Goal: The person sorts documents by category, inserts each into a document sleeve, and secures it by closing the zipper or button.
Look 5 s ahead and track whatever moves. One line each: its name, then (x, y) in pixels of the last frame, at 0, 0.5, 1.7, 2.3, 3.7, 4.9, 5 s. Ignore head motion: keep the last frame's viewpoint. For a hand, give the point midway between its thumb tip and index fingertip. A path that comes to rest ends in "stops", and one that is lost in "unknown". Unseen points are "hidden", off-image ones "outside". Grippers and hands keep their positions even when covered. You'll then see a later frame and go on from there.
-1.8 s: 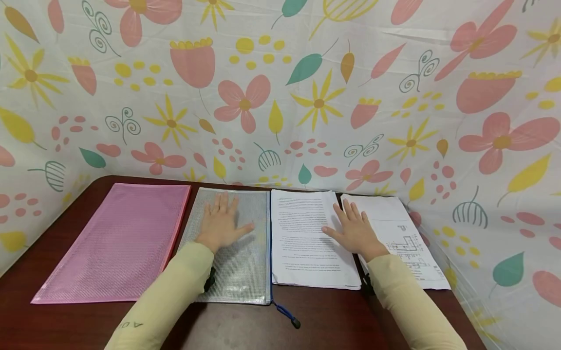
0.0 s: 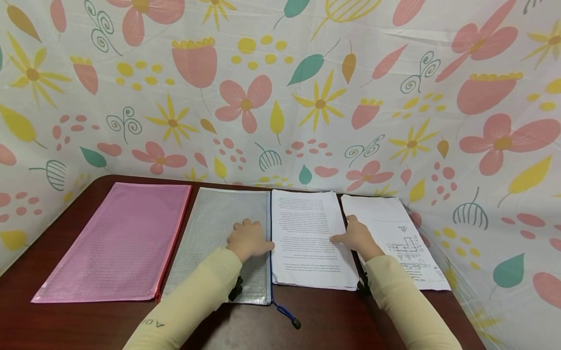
stack of printed text pages: (309, 237) (309, 236) (313, 225) (310, 221) (306, 223) (300, 223) (299, 223)

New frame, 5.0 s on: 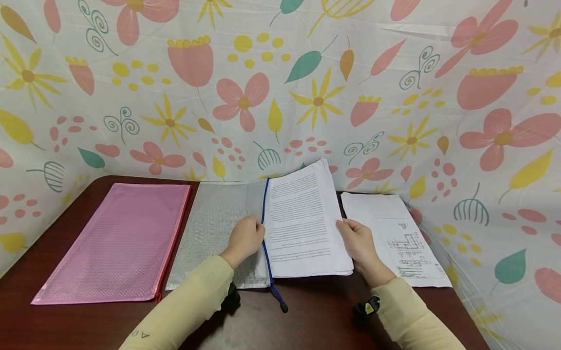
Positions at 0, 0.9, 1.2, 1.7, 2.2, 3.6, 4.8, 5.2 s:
stack of printed text pages: (299, 222) (298, 223) (296, 224) (293, 224) (292, 224) (288, 225) (284, 225) (283, 225)
right hand: (345, 220) (344, 221) (341, 221) (340, 221) (338, 221) (332, 223) (328, 223) (327, 223)

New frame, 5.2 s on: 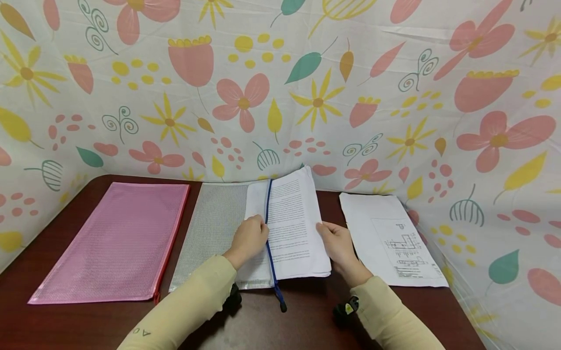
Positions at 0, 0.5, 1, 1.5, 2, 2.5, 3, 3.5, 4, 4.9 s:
stack of printed text pages: (282, 226) (280, 226) (277, 228) (277, 229) (275, 229) (274, 229) (271, 230) (267, 229) (263, 230) (256, 231)
left hand: (272, 230) (273, 230) (277, 230) (278, 229) (277, 229) (278, 228) (278, 228) (280, 227) stops
right hand: (325, 224) (323, 224) (321, 225) (323, 226) (320, 227) (320, 228) (317, 229) (313, 229) (311, 229) (303, 230)

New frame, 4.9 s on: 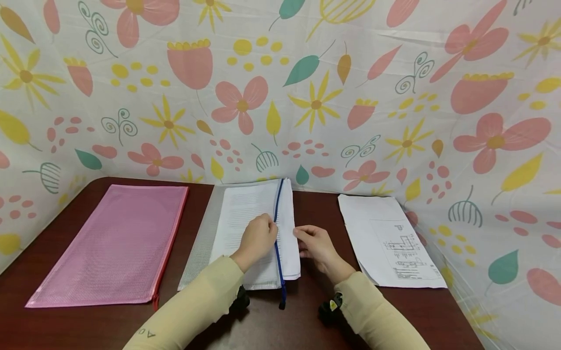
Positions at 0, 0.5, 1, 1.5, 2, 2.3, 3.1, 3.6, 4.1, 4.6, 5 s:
stack of printed text pages: (255, 232) (250, 233) (247, 234) (244, 234) stops
left hand: (282, 227) (283, 228) (284, 228) (286, 228) (287, 229) (287, 228) (286, 229) (295, 247) (294, 261) stops
right hand: (302, 231) (297, 232) (293, 233) (288, 234) (288, 236) (292, 232) (287, 270) (298, 295) (303, 294) (303, 288) (302, 286)

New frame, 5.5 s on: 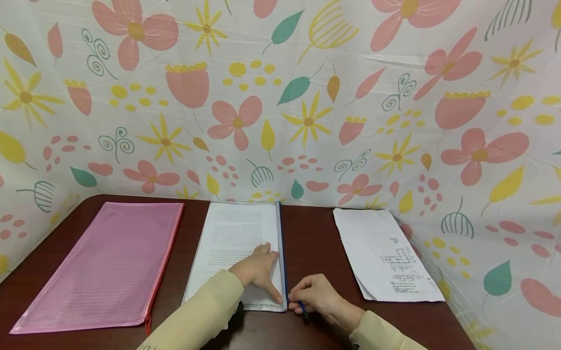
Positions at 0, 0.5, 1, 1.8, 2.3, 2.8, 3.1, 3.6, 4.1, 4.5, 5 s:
right hand: (298, 296) (297, 288) (296, 282) (295, 274) (295, 270) (295, 266) (294, 263) (294, 258) (294, 253) (293, 250) (294, 245)

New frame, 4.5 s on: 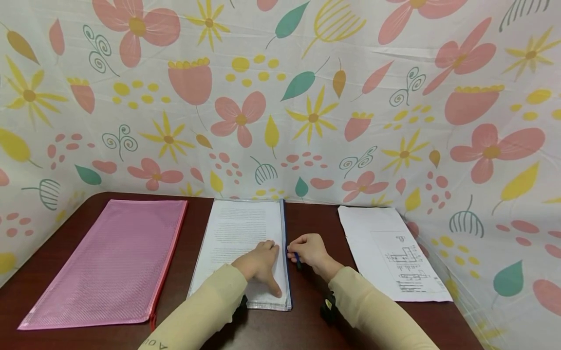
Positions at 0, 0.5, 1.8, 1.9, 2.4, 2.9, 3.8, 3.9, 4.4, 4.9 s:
clear mesh document sleeve with blue zipper: (244, 252) (244, 252) (253, 253) (254, 253) (258, 255) (262, 255) stops
stack of printed text pages: (244, 250) (244, 250) (253, 251) (254, 251) (258, 253) (262, 253) stops
right hand: (297, 248) (298, 244) (307, 239) (307, 238) (311, 237) (314, 234) (315, 229) (315, 229) (315, 226) (315, 222)

